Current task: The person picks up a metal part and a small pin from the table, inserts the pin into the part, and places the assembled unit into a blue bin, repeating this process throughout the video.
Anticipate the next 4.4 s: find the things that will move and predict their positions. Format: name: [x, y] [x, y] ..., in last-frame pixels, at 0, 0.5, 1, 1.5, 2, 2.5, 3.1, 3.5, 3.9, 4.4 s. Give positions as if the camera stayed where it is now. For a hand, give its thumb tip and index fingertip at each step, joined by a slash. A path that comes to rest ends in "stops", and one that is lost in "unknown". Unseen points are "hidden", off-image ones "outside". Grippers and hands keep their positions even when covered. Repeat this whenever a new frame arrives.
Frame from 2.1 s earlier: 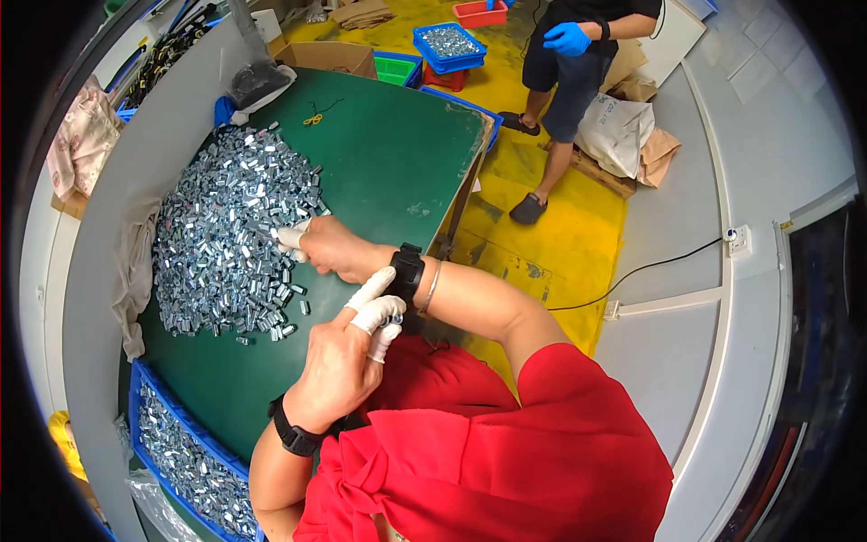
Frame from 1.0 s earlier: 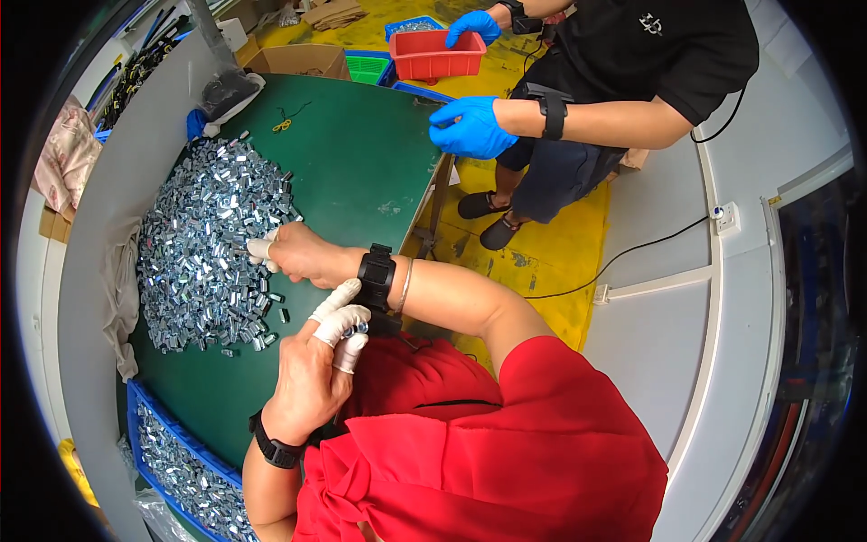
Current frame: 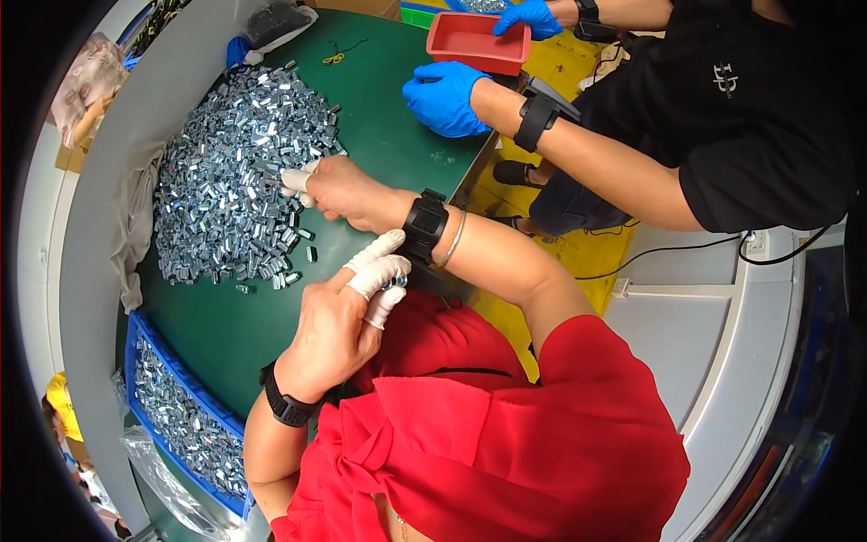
thin metal pin tool: [276, 178] [275, 180] [281, 181] [373, 131] [621, 113] [543, 115] [313, 263] [314, 304] [294, 330] [295, 363]
small silver metal sleeve: [398, 282] [401, 286] [403, 285] [389, 286] [394, 291] [380, 294] [299, 286] [307, 310] [288, 341] [289, 373]
left hand: [394, 289]/[404, 271] [396, 292]/[405, 275] [397, 292]/[407, 273] [386, 293]/[393, 278] [391, 297]/[398, 281] [377, 295]/[382, 282] [309, 294]/[302, 273] [309, 317]/[303, 301] [293, 341]/[285, 332] [293, 378]/[284, 368]
right hand: [282, 176]/[289, 200] [279, 181]/[288, 204] [283, 181]/[290, 204] [389, 146]/[380, 142] [630, 135]/[612, 120] [556, 123]/[538, 109] [327, 264]/[325, 260] [325, 297]/[334, 287] [297, 319]/[315, 310] [296, 361]/[322, 352]

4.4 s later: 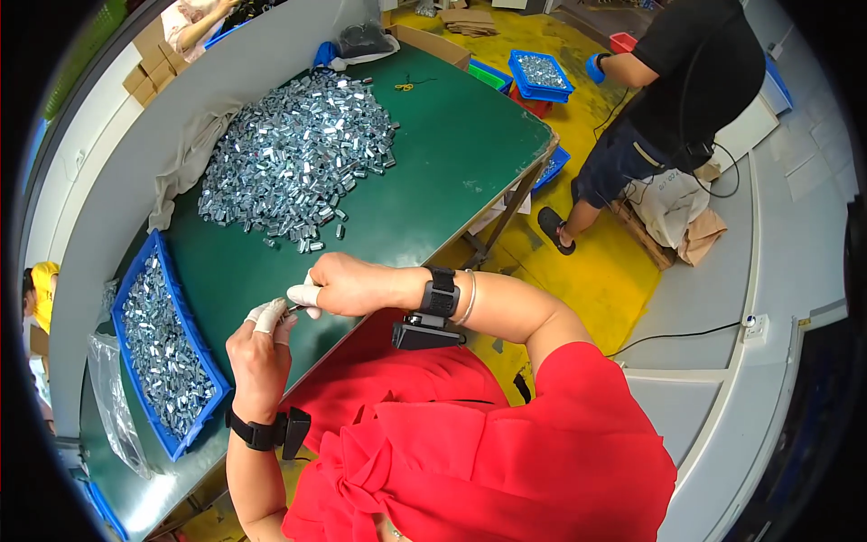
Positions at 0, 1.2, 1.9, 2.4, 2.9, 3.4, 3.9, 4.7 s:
thin metal pin tool: [294, 308] [277, 294] [296, 256] [314, 250] [295, 284] [291, 296] [297, 268] [282, 267]
left hand: [287, 319]/[284, 304] [269, 308]/[267, 300] [185, 332]/[177, 311] [270, 262]/[272, 251] [285, 289]/[285, 286] [271, 313]/[267, 299] [241, 284]/[222, 255] [268, 274]/[270, 267]
right hand: [296, 304]/[321, 310] [273, 293]/[292, 307] [299, 256]/[303, 259] [318, 254]/[322, 254] [300, 276]/[310, 272] [293, 296]/[305, 302] [306, 265]/[312, 266] [293, 267]/[299, 263]

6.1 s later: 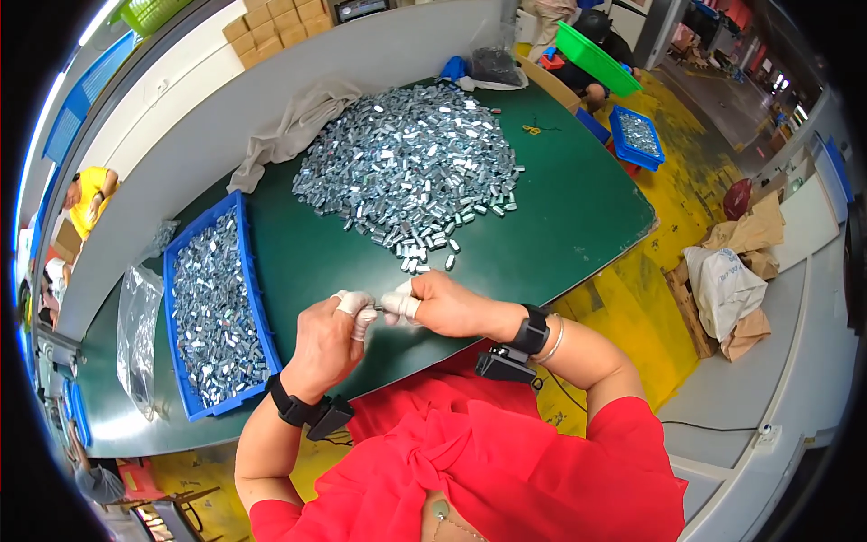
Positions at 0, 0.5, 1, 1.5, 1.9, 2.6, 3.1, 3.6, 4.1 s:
thin metal pin tool: [379, 309] [420, 257] [414, 260] [403, 291] [397, 308] [402, 286] [396, 304] [428, 283] [437, 294]
small silver metal sleeve: hidden hidden [394, 268] [390, 293] [384, 310] [390, 286] [382, 303] hidden hidden
left hand: [359, 306]/[358, 307] [318, 273]/[313, 244] [394, 272]/[390, 265] [399, 306]/[394, 298] [392, 316]/[388, 302] [392, 301]/[397, 285] [378, 308]/[383, 300] [244, 297]/[228, 274] [372, 252]/[373, 238]
right hand: [389, 305]/[392, 323] [431, 259]/[428, 260] [426, 267]/[423, 261] [414, 293]/[416, 288] [403, 300]/[415, 307] [409, 284]/[420, 297] [399, 295]/[415, 320] [437, 280]/[442, 295] [444, 290]/[450, 301]

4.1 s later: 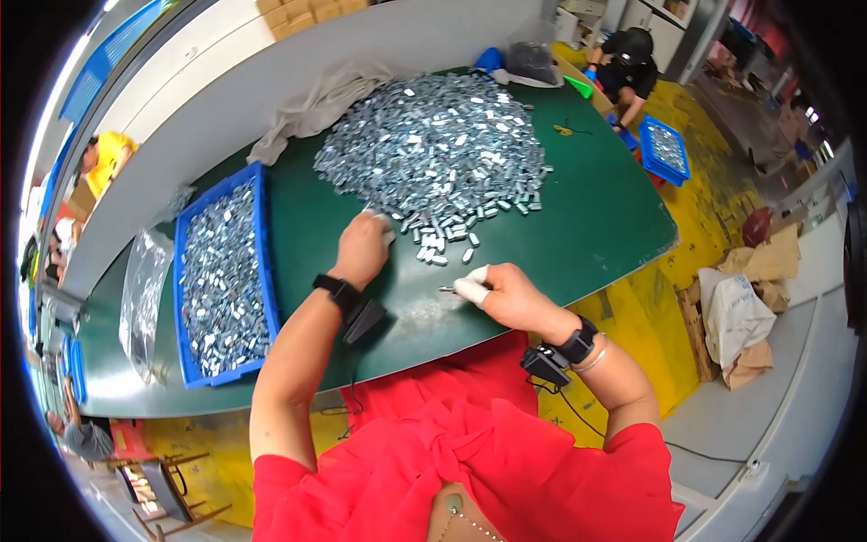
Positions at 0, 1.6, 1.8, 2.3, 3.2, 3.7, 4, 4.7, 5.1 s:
thin metal pin tool: [450, 289] [411, 284] [411, 280] [418, 304] [454, 282] [430, 291] [426, 296] [426, 280] [422, 283]
small silver metal sleeve: hidden hidden hidden hidden hidden [376, 257] [378, 267] [413, 283] [410, 281]
left hand: [387, 239]/[389, 225] [405, 294]/[401, 286] [406, 287]/[400, 281] [394, 302]/[392, 300] [374, 221]/[373, 208] [379, 260]/[371, 250] [381, 280]/[373, 269] [410, 292]/[412, 282] [408, 292]/[411, 280]
right hand: [457, 285]/[462, 297] [415, 272]/[425, 298] [418, 273]/[429, 300] [417, 298]/[427, 327] [463, 276]/[465, 289] [437, 288]/[450, 300] [433, 294]/[447, 303] [437, 282]/[441, 282] [435, 285]/[444, 282]

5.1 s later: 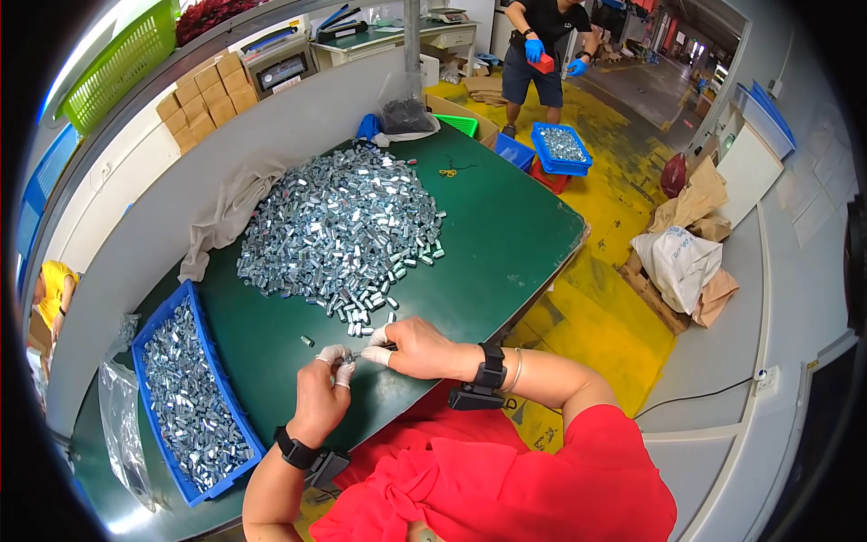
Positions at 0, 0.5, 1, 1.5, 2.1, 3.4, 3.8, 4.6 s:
thin metal pin tool: [359, 355] [358, 360] [359, 365] [355, 366] [343, 385] [347, 367] [350, 374] [356, 366]
small silver metal sleeve: [348, 356] [350, 364] [352, 369] [348, 369] [337, 387] hidden hidden hidden
small silver metal sleeve: [306, 340] [306, 340] [306, 340] [306, 340] [306, 340] [340, 368] [342, 376] [352, 366]
left hand: [349, 367]/[348, 356] [350, 372]/[351, 359] [349, 373]/[352, 362] [354, 377]/[354, 366] [337, 393]/[337, 380] [349, 375]/[345, 368] [351, 383]/[348, 373] [348, 373]/[350, 362]
right hand: [371, 354]/[378, 349] [366, 362]/[376, 362] [364, 361]/[378, 365] [364, 362]/[376, 359] [352, 376]/[363, 379] [358, 360]/[367, 357] [356, 367]/[373, 370] [358, 363]/[368, 368]

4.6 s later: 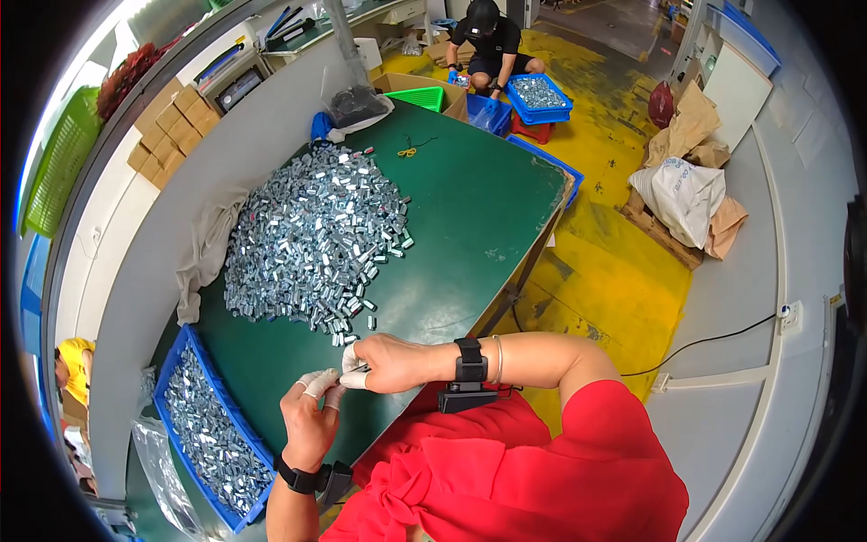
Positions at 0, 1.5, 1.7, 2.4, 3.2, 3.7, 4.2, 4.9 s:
thin metal pin tool: [343, 378] [421, 281] [414, 276] [421, 271] [411, 286] [415, 296] [411, 290] [409, 282]
left hand: [337, 387]/[335, 376] [337, 425]/[312, 396] [339, 424]/[314, 394] [342, 421]/[318, 393] [337, 415]/[313, 394] [337, 415]/[316, 398] [329, 393]/[309, 370] [338, 340]/[323, 313]
right hand: [342, 376]/[357, 377] [426, 281]/[432, 287] [421, 277]/[427, 280] [426, 270]/[431, 275] [418, 285]/[423, 286] [423, 296]/[425, 297] [419, 290]/[423, 290] [416, 281]/[425, 283]

